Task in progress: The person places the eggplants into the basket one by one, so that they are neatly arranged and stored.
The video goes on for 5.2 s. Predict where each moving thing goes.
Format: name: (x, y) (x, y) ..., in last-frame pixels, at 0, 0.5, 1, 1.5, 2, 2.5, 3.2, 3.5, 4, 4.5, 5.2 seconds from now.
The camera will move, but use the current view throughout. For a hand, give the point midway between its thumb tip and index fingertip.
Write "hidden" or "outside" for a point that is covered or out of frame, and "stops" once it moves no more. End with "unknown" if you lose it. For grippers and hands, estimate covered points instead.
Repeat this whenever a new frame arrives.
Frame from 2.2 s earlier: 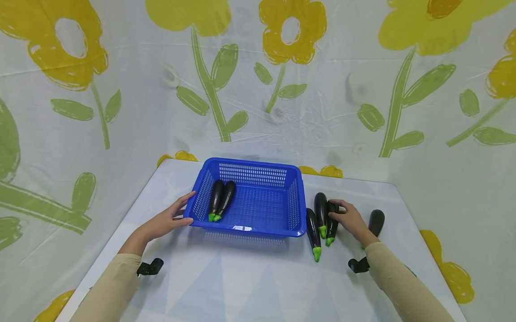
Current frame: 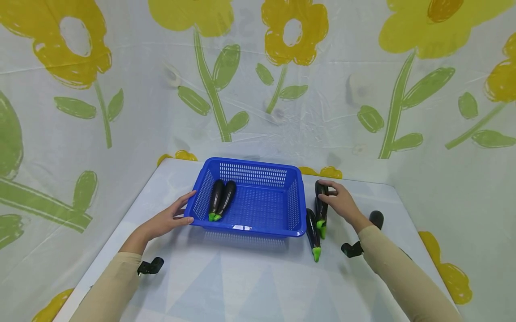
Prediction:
dark purple eggplant with green stem: (322, 202) (318, 195) (310, 189) (297, 188) (285, 188) (272, 189) (254, 193) (250, 195) (246, 195) (243, 199) (239, 202)
right hand: (318, 189) (314, 182) (307, 175) (293, 174) (279, 173) (265, 176) (247, 180) (243, 181) (239, 182) (236, 188) (237, 188)

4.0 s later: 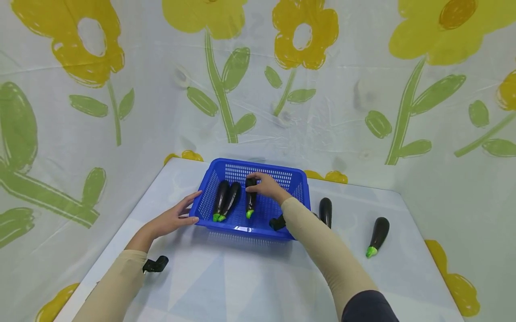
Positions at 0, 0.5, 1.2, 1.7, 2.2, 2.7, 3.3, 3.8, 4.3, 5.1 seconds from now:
right hand: (244, 184) (241, 189) (242, 189) (248, 184) (259, 184) (270, 183) (286, 182) (299, 183) (311, 185) (323, 200)

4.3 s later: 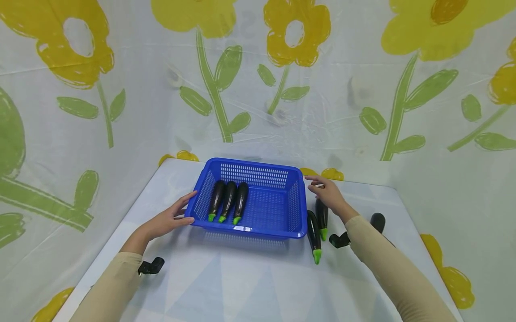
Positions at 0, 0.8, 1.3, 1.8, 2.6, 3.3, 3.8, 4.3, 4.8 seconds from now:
dark purple eggplant with green stem: (322, 216) (322, 216) (321, 214) (322, 215) (322, 210) (319, 202) (314, 195) (304, 192) (289, 189)
right hand: (307, 182) (319, 197) (317, 202) (319, 201) (318, 194) (315, 186) (311, 179) (300, 176) (286, 174)

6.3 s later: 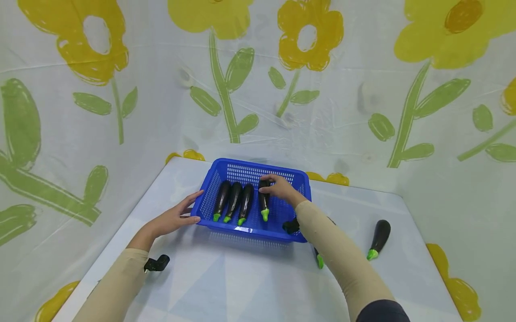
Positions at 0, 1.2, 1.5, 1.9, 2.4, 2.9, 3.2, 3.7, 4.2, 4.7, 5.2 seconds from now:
right hand: (259, 185) (257, 190) (261, 188) (267, 187) (275, 185) (287, 184) (297, 182) (308, 187) (315, 201) (316, 217) (315, 223)

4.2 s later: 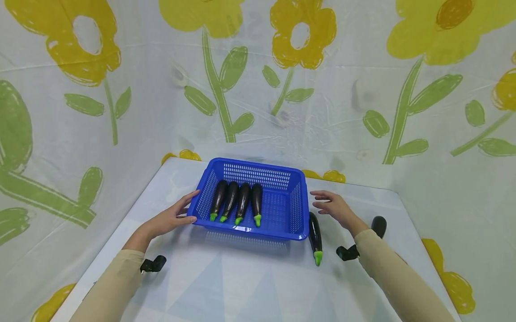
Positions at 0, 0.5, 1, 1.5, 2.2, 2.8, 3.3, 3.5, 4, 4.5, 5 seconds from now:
dark purple eggplant with green stem: (315, 237) (315, 237) (315, 237) (316, 238) (317, 237) (318, 230) (320, 221) (320, 215) (314, 206) (297, 197) (284, 196)
right hand: (311, 198) (313, 215) (311, 220) (310, 222) (311, 221) (316, 214) (317, 205) (317, 200) (311, 191) (295, 183) (281, 181)

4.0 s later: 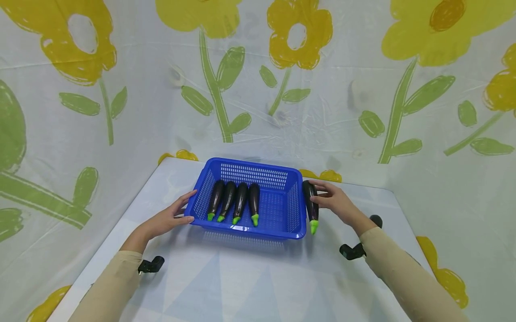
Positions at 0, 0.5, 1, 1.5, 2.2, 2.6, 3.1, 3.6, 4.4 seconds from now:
dark purple eggplant with green stem: (311, 205) (295, 196) (282, 195) (274, 194) (267, 198) (266, 201) stops
right hand: (308, 190) (293, 183) (278, 181) (270, 180) (263, 185) (262, 188) (262, 191) (266, 182) (284, 178)

